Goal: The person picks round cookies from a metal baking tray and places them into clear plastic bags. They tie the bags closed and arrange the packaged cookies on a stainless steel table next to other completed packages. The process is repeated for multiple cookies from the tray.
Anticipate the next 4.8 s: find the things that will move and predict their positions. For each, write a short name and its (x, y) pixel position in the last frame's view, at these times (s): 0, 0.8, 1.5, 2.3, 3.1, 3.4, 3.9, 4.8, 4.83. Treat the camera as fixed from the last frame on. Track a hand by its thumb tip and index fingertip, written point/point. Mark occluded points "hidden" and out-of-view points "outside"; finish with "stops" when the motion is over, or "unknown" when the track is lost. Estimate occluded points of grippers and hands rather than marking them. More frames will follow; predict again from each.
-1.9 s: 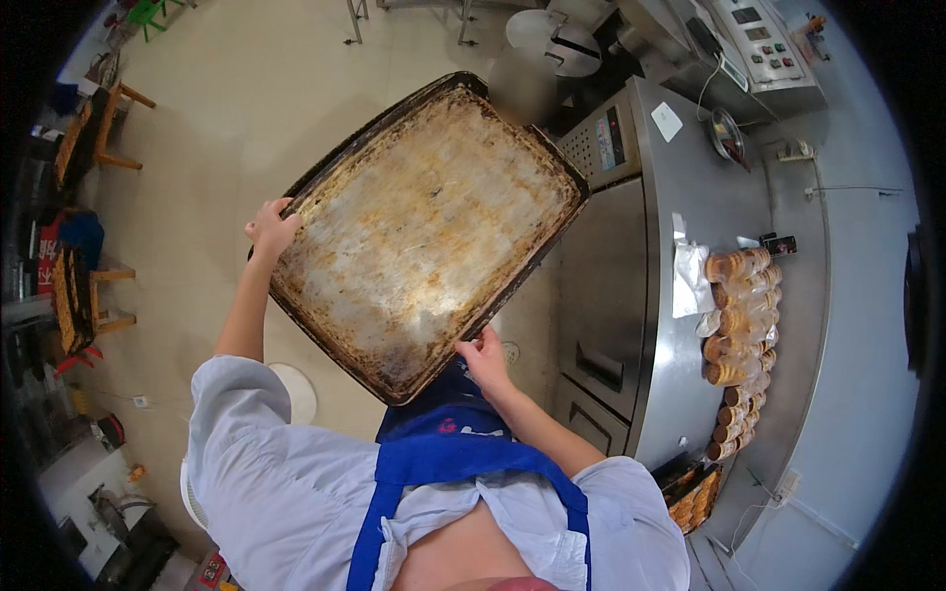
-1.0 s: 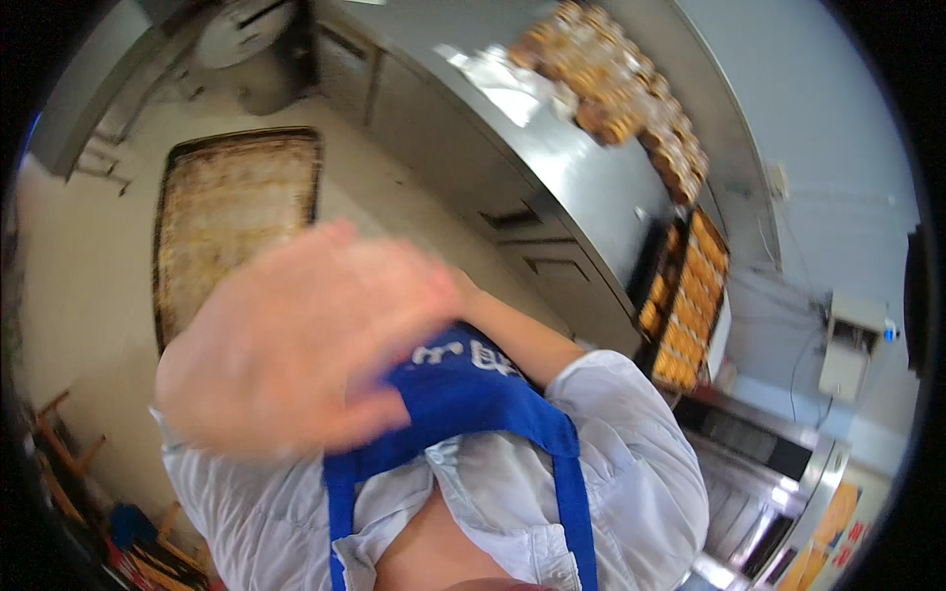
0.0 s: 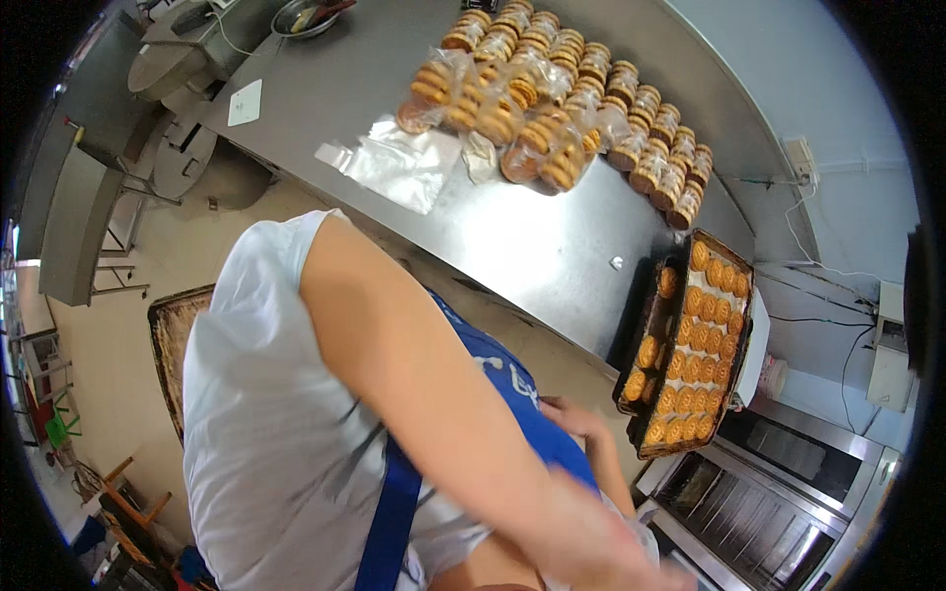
clear plastic bag: hidden (386, 144) (399, 148) (566, 217) (556, 180) (569, 186) (549, 180) (608, 261) (608, 258)
left hand: (589, 536)/(641, 526) (335, 189)/(336, 214) (366, 140)/(373, 132) (517, 153)/(520, 119) (531, 177)/(524, 177) (559, 209)/(551, 183) (514, 135)/(520, 128) (586, 260)/(578, 261) (593, 257)/(583, 259)
right hand: (533, 392)/(530, 394) (408, 157)/(414, 150) (428, 143)/(429, 147) (587, 204)/(585, 214) (573, 202)/(560, 205) (560, 198)/(556, 210) (604, 228)/(611, 245) (616, 300)/(633, 286) (621, 303)/(637, 290)

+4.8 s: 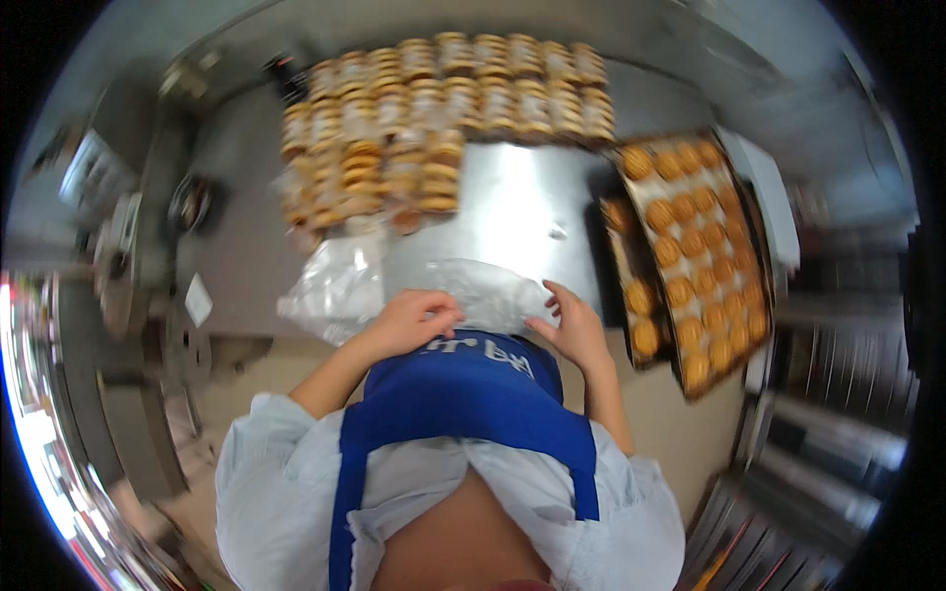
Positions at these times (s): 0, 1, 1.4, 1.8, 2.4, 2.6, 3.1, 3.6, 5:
clear plastic bag: (485, 294) (486, 283) (496, 287) (504, 286) (502, 302) (499, 303) (516, 301) (478, 280) (535, 312)
stack of round cookies: hidden (723, 328) (718, 330) (721, 304) (705, 275) (695, 270) (707, 272) (494, 281) (532, 310)
left hand: (454, 319)/(453, 322) (472, 317)/(475, 291) (481, 330)/(484, 329) (492, 302)/(494, 301) (510, 313)/(512, 308) (504, 312)/(506, 307) (522, 299)/(523, 294) (460, 307)/(465, 308) (510, 310)/(517, 312)
right hand: (533, 318)/(549, 287) (710, 329)/(731, 339) (717, 321)/(735, 331) (714, 300)/(740, 306) (710, 265)/(722, 271) (691, 267)/(718, 263) (689, 275)/(715, 250) (489, 299)/(508, 240) (683, 301)/(706, 303)

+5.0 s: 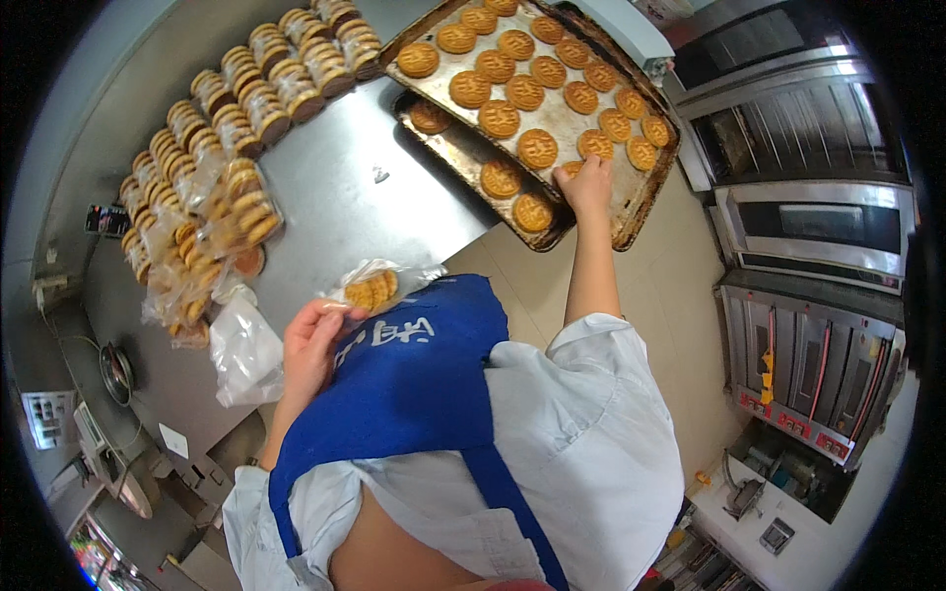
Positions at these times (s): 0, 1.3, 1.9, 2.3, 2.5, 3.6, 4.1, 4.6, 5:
clear plastic bag: (378, 287) (367, 268) (350, 305) (322, 253) (282, 185) stops
stack of round cookies: (371, 290) (364, 270) (341, 317) (329, 270) (290, 205) (289, 192) stops
stack of round cookies: (571, 174) (632, 163) (367, 286) (320, 238) (283, 170) (273, 163) stops
left hand: (333, 315)/(342, 312) (318, 290)/(328, 280) (288, 366)/(295, 356) (289, 348)/(297, 332) (264, 265)/(268, 240) (268, 372)/(267, 362) (266, 406)/(264, 396) (256, 402)/(264, 389) (212, 383)/(216, 367)
right hand: (560, 167)/(590, 155) (610, 163)/(640, 153) (353, 313)/(354, 286) (296, 228)/(295, 219) (248, 170)/(250, 161) (249, 336)/(238, 332) (230, 318)/(224, 313) (245, 381)/(244, 376) (243, 408)/(244, 403)

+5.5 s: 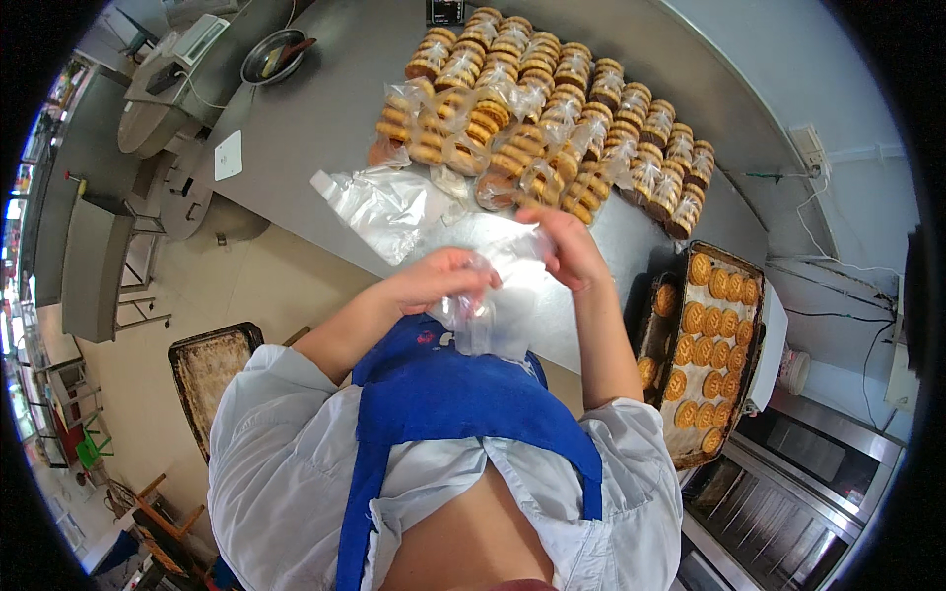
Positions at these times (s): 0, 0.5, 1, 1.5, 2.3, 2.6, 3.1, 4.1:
clear plastic bag: (495, 278) (470, 251) (506, 298) (523, 267) (574, 310) (588, 304) (598, 309) (579, 311)
stack of round cookies: (699, 269) (699, 269) (699, 269) (699, 269) (727, 283) (726, 276) (728, 284) (718, 318)
left hand: (487, 275)/(495, 281) (438, 231)/(453, 233) (506, 308)/(488, 288) (496, 238)/(506, 233) (537, 336)/(530, 337) (561, 330)/(558, 334) (580, 334)/(576, 335) (558, 301)/(556, 305)
right hand: (537, 226)/(523, 224) (495, 260)/(483, 261) (487, 274)/(486, 281) (580, 276)/(586, 286) (702, 273)/(716, 271) (707, 274)/(730, 278) (718, 279)/(744, 295) (718, 311)/(733, 328)

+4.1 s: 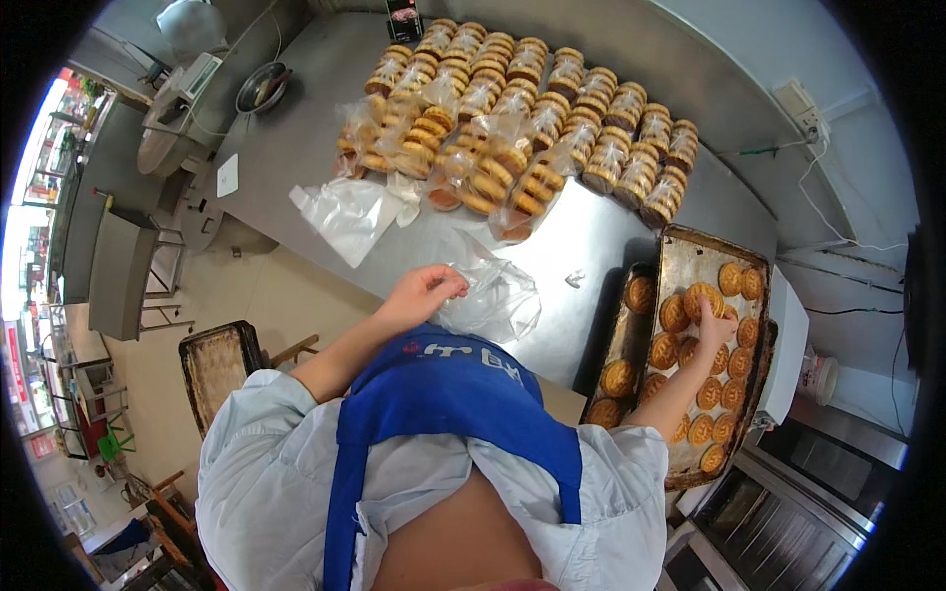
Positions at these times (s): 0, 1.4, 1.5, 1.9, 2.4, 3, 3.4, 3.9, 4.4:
clear plastic bag: (491, 293) (476, 286) (472, 286) (495, 299) (498, 314) (496, 308) (449, 288) (422, 290) (448, 274)
stack of round cookies: (702, 301) (472, 275) (475, 288) (501, 301) hidden hidden hidden (396, 292) (429, 275)
stack of round cookies: hidden (661, 374) (661, 374) (671, 373) (679, 423) (606, 337) (523, 314) (417, 286) (448, 271)
left hand: (460, 282)/(466, 287) (437, 269)/(456, 275) (441, 271)/(459, 277) (467, 284)/(482, 289) (469, 304)/(487, 308) (469, 298)/(486, 305) (416, 290)/(436, 290) (348, 294)/(355, 290) (411, 311)/(418, 296)
right hand: (706, 295)/(731, 315) (456, 285)/(474, 277) (496, 289)/(511, 277) (665, 367)/(684, 375) (684, 411)/(701, 431) (605, 340)/(622, 327) (446, 305)/(457, 293) (432, 289)/(433, 288) (448, 276)/(459, 274)

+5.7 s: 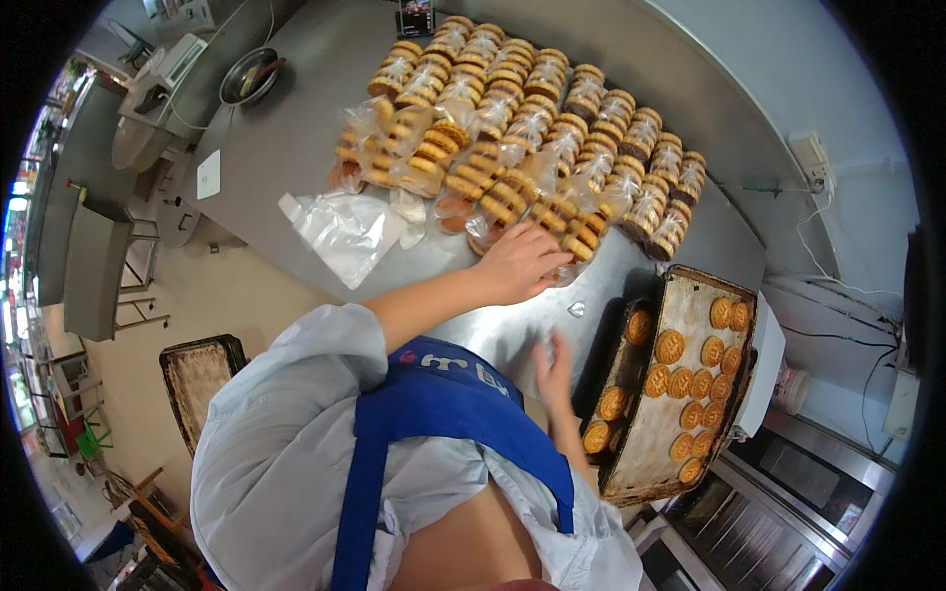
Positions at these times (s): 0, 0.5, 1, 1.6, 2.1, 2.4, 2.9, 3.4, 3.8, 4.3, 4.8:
clear plastic bag: hidden (333, 230) (330, 239) (353, 246) (357, 279) (434, 341) (408, 254) (422, 337) (422, 307) (506, 302) (549, 358)
left hand: (546, 283)/(565, 262) (344, 267)/(337, 247) (306, 271)/(320, 272) (337, 217)/(354, 214) (343, 227)/(364, 219) (398, 328)/(402, 337) (374, 271)/(379, 267) (403, 347)/(385, 336) (377, 298)/(386, 291) (447, 349)/(447, 346) (531, 372)/(524, 371)
right hand: (538, 347)/(552, 334) (425, 303)/(428, 299) (331, 239)/(339, 241) (348, 280)/(354, 268) (371, 343)/(379, 335) (473, 294)/(453, 289) (422, 305)/(418, 303) (404, 325)/(414, 338) (470, 310)/(484, 321) (560, 361)/(577, 351) (698, 456)/(703, 471)

